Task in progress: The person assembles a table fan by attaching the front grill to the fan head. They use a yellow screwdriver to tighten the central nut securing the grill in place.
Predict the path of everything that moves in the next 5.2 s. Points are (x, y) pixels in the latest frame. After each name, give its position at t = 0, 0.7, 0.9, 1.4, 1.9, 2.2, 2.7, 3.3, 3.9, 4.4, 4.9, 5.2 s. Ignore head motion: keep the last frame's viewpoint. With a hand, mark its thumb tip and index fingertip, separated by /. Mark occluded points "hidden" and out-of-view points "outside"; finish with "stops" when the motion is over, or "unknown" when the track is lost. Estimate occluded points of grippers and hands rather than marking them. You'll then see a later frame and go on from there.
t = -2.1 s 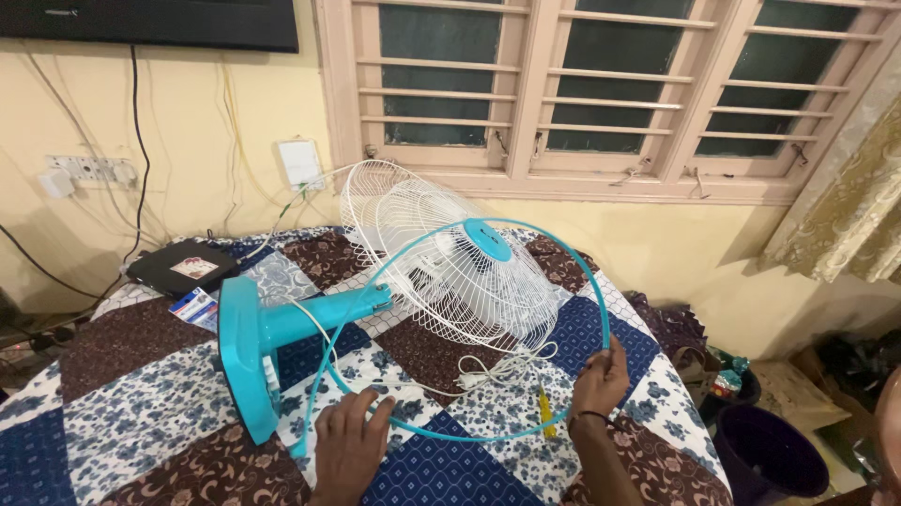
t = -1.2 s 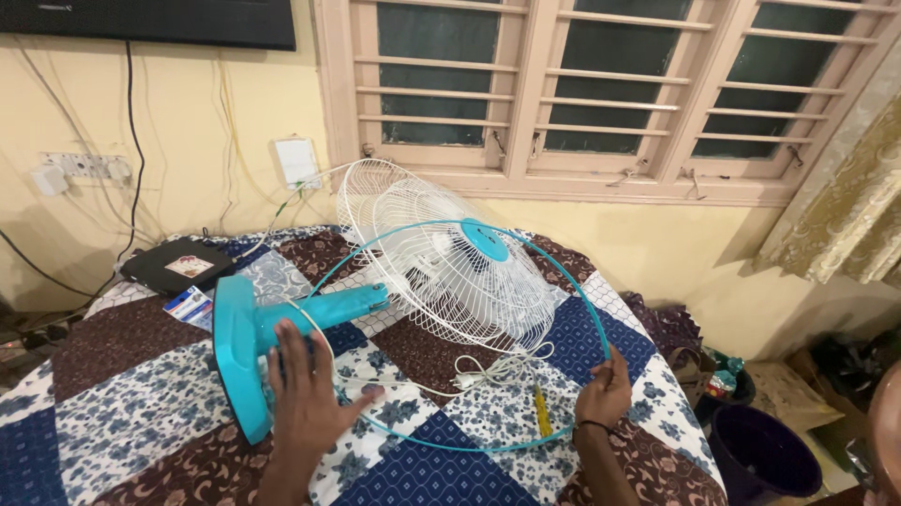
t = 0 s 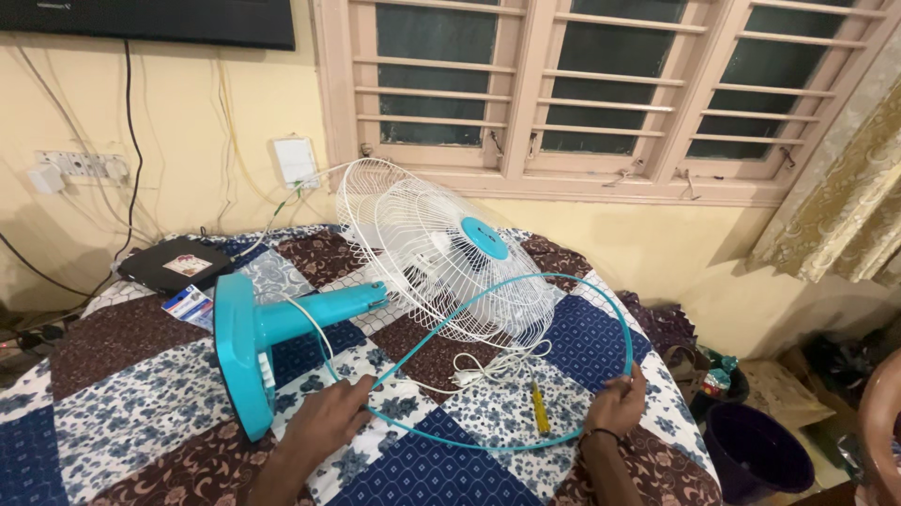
teal plastic grill rim ring: (614, 304) (637, 260) (634, 208) (570, 175) (533, 138) (405, 86) (343, 49) (290, 78) (201, 85) (14, 118) (25, 198) (140, 140)
left hand: (371, 420)/(372, 385) (392, 402)/(376, 376) (412, 401)/(381, 372) (395, 445)/(381, 412) (404, 414)/(382, 395) (414, 409)/(385, 405) (386, 403)/(379, 408) (401, 402)/(380, 405) (413, 412)/(386, 425) (398, 409)/(368, 425) (359, 401)/(353, 417) (262, 418)/(234, 425)
right hand: (627, 378)/(631, 361) (636, 343)/(653, 334) (600, 340)/(609, 331) (578, 329)/(571, 318) (514, 357)/(513, 343) (438, 406)/(436, 392) (466, 380)/(470, 353) (463, 382)/(482, 346) (400, 479)/(438, 369) (393, 456)/(399, 405) (390, 445)/(387, 405) (395, 423)/(394, 422)

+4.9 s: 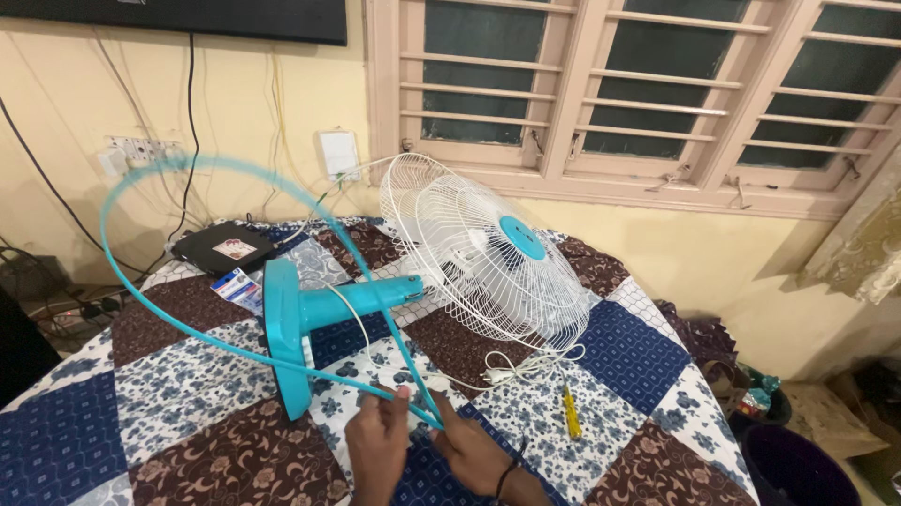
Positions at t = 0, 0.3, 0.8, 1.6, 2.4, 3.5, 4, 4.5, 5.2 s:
teal plastic grill rim ring: (127, 180) (222, 132) (88, 103) (201, 286) (302, 345) (308, 250) (181, 306) stops
teal table fan body: (387, 292) (386, 292) (382, 284) (388, 277) stops
left hand: (404, 389)/(397, 404) (316, 397)/(290, 401) (312, 368)/(271, 351) (297, 348)/(279, 344) (289, 334)/(259, 317) (296, 332)/(261, 313) (291, 336)/(261, 322) (290, 339)/(256, 322) (291, 344)/(254, 328)
right hand: (432, 434)/(430, 395) (437, 413)/(436, 413) (454, 416)/(459, 437) (566, 429)/(583, 458) (576, 432)/(583, 450) (421, 423)/(452, 384) (408, 410)/(409, 368) (442, 385)/(447, 357) (420, 390)/(422, 369)

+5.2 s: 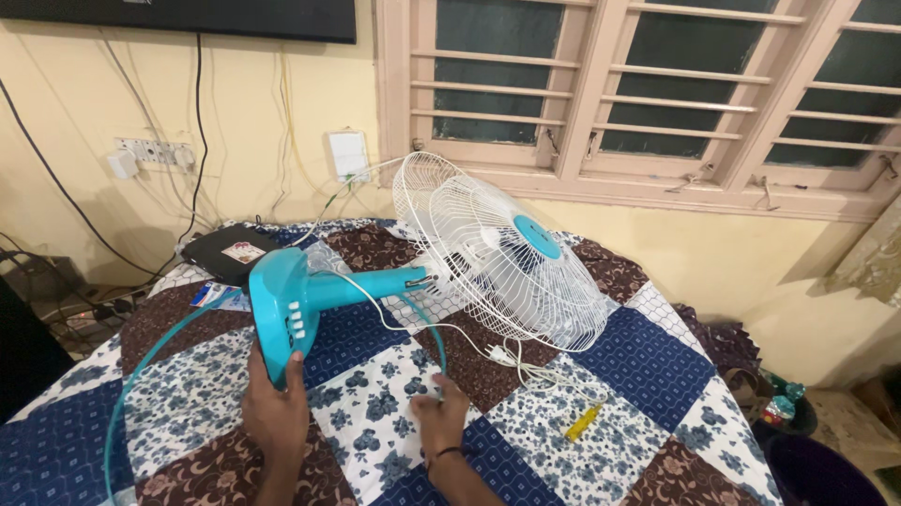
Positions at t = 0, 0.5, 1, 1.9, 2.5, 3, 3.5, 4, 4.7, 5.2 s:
teal plastic grill rim ring: (190, 318) (189, 324) (221, 300) (259, 244) (270, 251) stops
teal table fan body: (391, 281) (388, 298) (388, 298) (388, 298) (388, 298) (388, 298) (400, 299) (398, 295) (397, 291) (390, 290)
white front grill with teal cap: (527, 256) (527, 265) (527, 265) (527, 265) (527, 265) (527, 265) (547, 262) (550, 260) (556, 268) (572, 267)
left hand: (295, 354)/(257, 337) (248, 416)/(234, 410) (232, 478)/(160, 465) (211, 396)/(183, 388) (238, 410)/(216, 400) (434, 349)/(410, 331) (477, 326)/(439, 314) (458, 323)/(432, 299) (450, 313)/(413, 297) (462, 338)/(431, 320)
right hand: (428, 400)/(430, 378) (451, 401)/(455, 373) (469, 384)/(474, 359) (403, 404)/(413, 382) (418, 420)/(421, 398) (560, 382)/(563, 369) (537, 389)/(569, 327) (552, 375)/(572, 327) (577, 364)/(575, 329) (631, 355)/(625, 320)

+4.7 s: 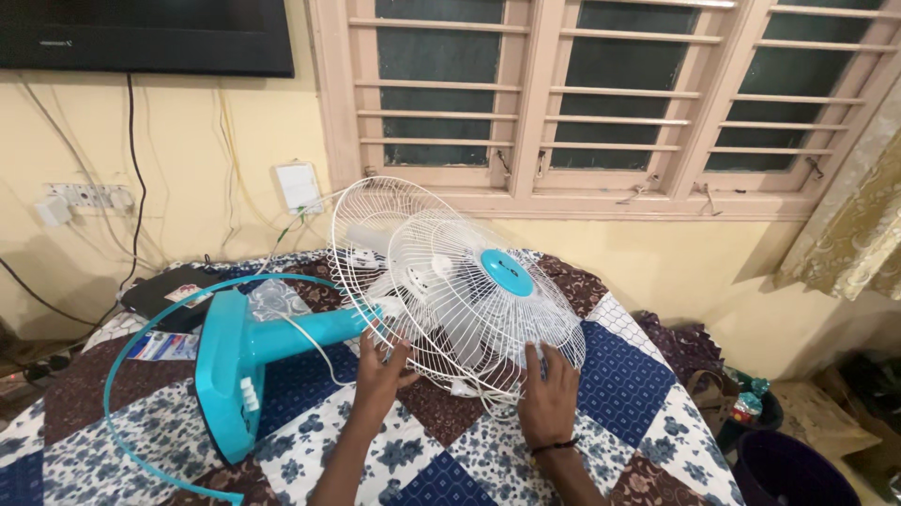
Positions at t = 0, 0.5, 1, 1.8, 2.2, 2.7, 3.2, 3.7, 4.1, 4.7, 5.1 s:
teal table fan body: (342, 323) (333, 323) (336, 329) (332, 327) (332, 327) (332, 327) (340, 324) (335, 316) (338, 300) (350, 299) (350, 299)
white front grill with teal cap: (497, 288) (506, 288) (559, 248) (544, 317) (450, 395) (436, 419) (439, 416) (433, 398) (422, 381) (438, 400) (436, 441)
left hand: (403, 340)/(365, 326) (414, 366)/(385, 348) (423, 369)/(387, 350) (379, 367)/(372, 355) (257, 394)/(307, 369) (251, 407)/(292, 380) (249, 448)/(217, 464) (241, 419)/(215, 422) (244, 381)/(226, 384) (279, 402)/(269, 402) (187, 413)/(227, 388)
right hand: (535, 380)/(530, 345) (584, 368)/(575, 333) (629, 357)/(633, 347) (662, 424)/(633, 410) (606, 416)/(579, 418) (600, 416)/(579, 410) (603, 423)/(580, 413) (595, 419)/(573, 410) (579, 415)/(557, 408) (596, 428)/(572, 423) (605, 440)/(579, 434)

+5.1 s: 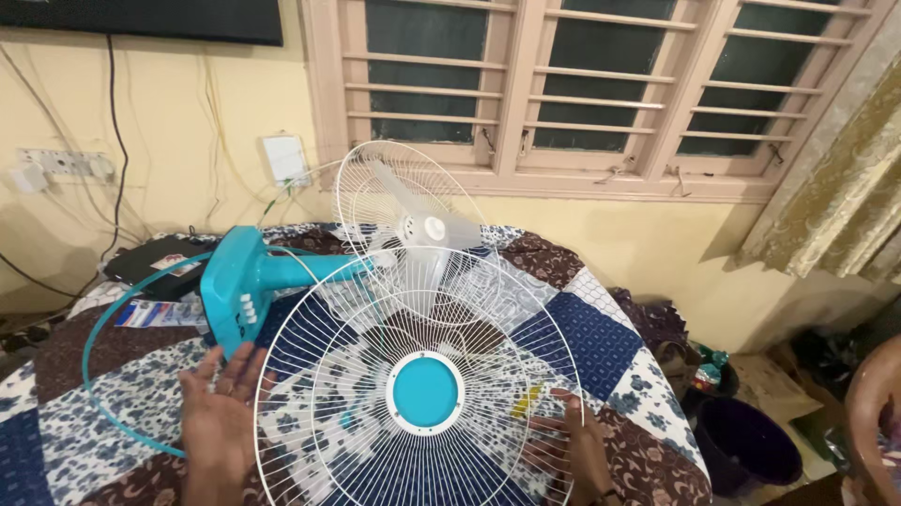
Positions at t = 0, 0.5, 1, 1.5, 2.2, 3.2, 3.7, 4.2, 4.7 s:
white front grill with teal cap: (425, 392) (418, 384) (411, 377) (409, 372) (409, 361) (417, 355) stops
yellow screwdriver: (527, 401) (527, 401) (527, 401) (555, 372) (594, 332) (483, 384) (480, 383) (475, 384) (490, 369)
left hand: (186, 372)/(222, 351) (424, 398)/(416, 370) (448, 440)/(417, 358) (443, 436)/(387, 342) (445, 416)/(375, 331) (454, 424)/(421, 370) (435, 439)/(387, 377) (397, 409)/(368, 369) (442, 407)/(379, 354)
right hand: (578, 398)/(555, 395) (568, 396)/(547, 390) (587, 398)/(562, 396) (534, 410)/(534, 403) (592, 354)/(595, 338) (482, 388)/(488, 381) (483, 388)/(488, 382) (479, 393)/(484, 378) (498, 366)/(501, 364)

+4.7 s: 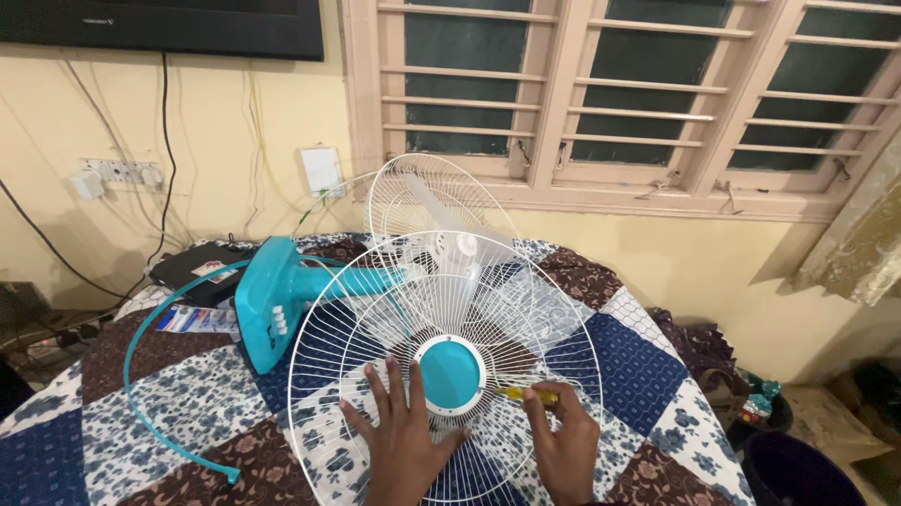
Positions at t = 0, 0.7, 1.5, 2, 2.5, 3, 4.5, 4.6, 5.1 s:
teal table fan body: (373, 280) (373, 280) (373, 282) (376, 273) (393, 268) stops
white front grill with teal cap: (449, 374) (445, 376) (446, 381) (454, 377) (452, 382) (452, 378) (440, 419) (443, 415) (434, 403)
yellow screwdriver: (522, 394) (507, 409) (487, 416) (475, 408) (467, 413) (470, 413) (502, 420) (502, 413) (495, 372)
left hand: (470, 431)/(408, 371) (441, 417)/(409, 366) (278, 358)/(246, 349) (280, 332)/(262, 338) (302, 320)/(275, 309) (326, 329)/(329, 325) (456, 476)/(416, 378) (458, 473)/(416, 377) (454, 456)/(403, 362)
right hand: (531, 391)/(534, 389) (518, 405)/(520, 406) (489, 425)/(500, 417) (486, 425)/(486, 406) (481, 426)/(485, 396) (485, 425)/(484, 395) (499, 423)/(507, 416) (501, 416)/(503, 408) (495, 373)/(502, 365)

